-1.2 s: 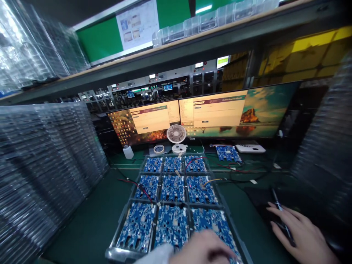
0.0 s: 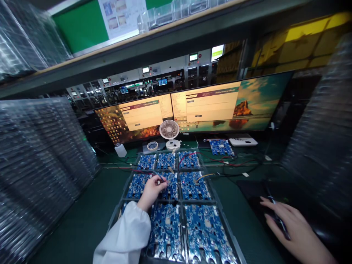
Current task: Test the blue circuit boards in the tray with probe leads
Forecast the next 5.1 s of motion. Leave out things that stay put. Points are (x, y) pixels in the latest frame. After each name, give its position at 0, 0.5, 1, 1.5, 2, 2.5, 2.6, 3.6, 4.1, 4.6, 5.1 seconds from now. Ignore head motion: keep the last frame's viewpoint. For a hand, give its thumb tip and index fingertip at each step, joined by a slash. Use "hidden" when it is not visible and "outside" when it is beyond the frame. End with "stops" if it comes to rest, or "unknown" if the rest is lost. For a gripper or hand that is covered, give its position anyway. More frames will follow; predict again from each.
black pen: (277, 211) (278, 213) (278, 213) (280, 216) (282, 216) (282, 217) (282, 216) hidden (282, 216) stops
red and black power lead: (150, 174) (150, 171) (150, 172) (149, 173) (145, 172) (140, 168) (140, 168) (145, 165) (146, 161) (150, 158) (150, 158)
left hand: (167, 182)/(165, 181) (167, 182)/(167, 183) (168, 184)/(168, 184) (169, 184)/(169, 182) (160, 178)/(160, 173) (155, 172)/(156, 169) (155, 172)/(156, 169) (155, 165)/(155, 167) (152, 168)/(148, 168) (152, 175)/(151, 173) (173, 193)/(176, 187)

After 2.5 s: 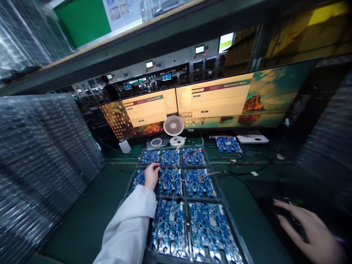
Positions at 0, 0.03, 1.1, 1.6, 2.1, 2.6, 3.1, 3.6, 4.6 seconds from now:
red and black power lead: (144, 164) (144, 164) (149, 161) (150, 158) (154, 154) stops
red and black power lead: (191, 152) (191, 152) (191, 152) (191, 152) (191, 152) (191, 152) (191, 152) (191, 153) (203, 174)
yellow test cable: (211, 174) (211, 174) (211, 174) (211, 174) (211, 174) (211, 174) (211, 174) (211, 174) (213, 184)
left hand: (159, 168)/(160, 165) (159, 168)/(160, 165) (159, 161)/(159, 163) (156, 164)/(151, 164) (156, 171)/(155, 169) (177, 190)/(180, 185) (183, 169)/(186, 167) (183, 168)/(185, 160) (203, 187)/(202, 195)

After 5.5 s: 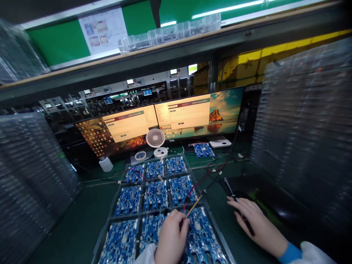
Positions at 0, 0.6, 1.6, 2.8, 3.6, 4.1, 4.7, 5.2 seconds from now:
black pen: (240, 208) (255, 203) (246, 202) stops
red and black power lead: (191, 191) (196, 192) (197, 191) (190, 191) (184, 191) stops
yellow test cable: (194, 205) (199, 205) (200, 202) stops
left hand: (187, 218)/(189, 225) (190, 224)/(190, 208) (188, 220)/(191, 222) (181, 221)/(184, 209) (175, 210)/(169, 202) (177, 213)/(170, 203) stops
right hand: (236, 213)/(227, 203) (248, 206)/(241, 195) (240, 208)/(234, 197) stops

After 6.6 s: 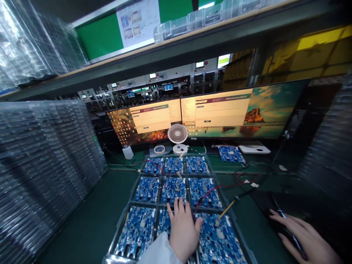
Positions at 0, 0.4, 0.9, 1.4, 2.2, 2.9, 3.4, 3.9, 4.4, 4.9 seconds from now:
black pen: (287, 224) (286, 226) (285, 225) (287, 224) (303, 227) (307, 229) stops
left hand: (200, 213)/(189, 202) (200, 213)/(189, 202) (200, 213)/(189, 202) (200, 213)/(188, 201) (165, 192)/(167, 189) (175, 187)/(176, 192) stops
right hand: (280, 233)/(269, 216) (279, 232)/(269, 218) (279, 232)/(268, 217) (280, 231)/(270, 215) (290, 232)/(282, 215) stops

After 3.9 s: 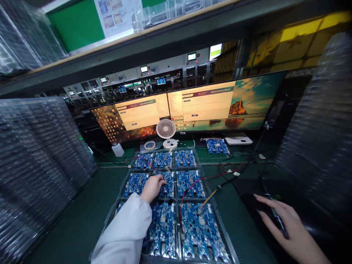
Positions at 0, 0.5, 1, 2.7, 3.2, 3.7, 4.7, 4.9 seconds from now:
black pen: (274, 208) (274, 209) (275, 209) (279, 217) (327, 210) (322, 219) (332, 217) (328, 217)
red and black power lead: (190, 185) (190, 185) (190, 185) (190, 185) (190, 185) (194, 185) (203, 186) (213, 187)
yellow test cable: (208, 199) (208, 199) (208, 199) (208, 199) (208, 199) (208, 199) (211, 196) (216, 199)
right hand: (262, 214)/(256, 199) (261, 213)/(256, 198) (262, 212)/(257, 198) (265, 212)/(261, 201) (312, 211)/(302, 200) (305, 215)/(296, 204) (319, 216)/(307, 204) (312, 216)/(299, 204)

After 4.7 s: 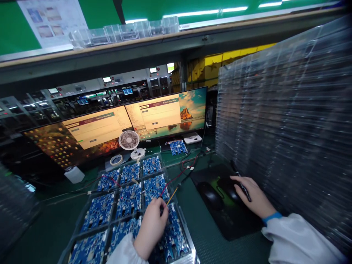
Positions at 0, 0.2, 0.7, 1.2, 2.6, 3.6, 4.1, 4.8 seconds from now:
black pen: (241, 183) (238, 184) (184, 195) (200, 192) (201, 195) (198, 192) stops
red and black power lead: (164, 189) (170, 188) (177, 206) (195, 207) (195, 207) (195, 201) (193, 201) (178, 206)
yellow test cable: (172, 196) (174, 198) (171, 202) (158, 191) (163, 175) (169, 152) (172, 162) (160, 174)
left hand: (166, 207)/(167, 211) (170, 209)/(168, 214) (168, 212)/(168, 224) (146, 200)/(151, 201) (157, 189)/(160, 184) (171, 161)/(171, 160) (172, 163)/(169, 160) (149, 217)/(154, 223)
right hand: (236, 185)/(230, 179) (232, 186)/(225, 180) (186, 202)/(179, 200) (199, 197)/(192, 198) (198, 197)/(193, 199) (200, 198)/(191, 200) (199, 198)/(189, 199) (196, 195)/(188, 195)

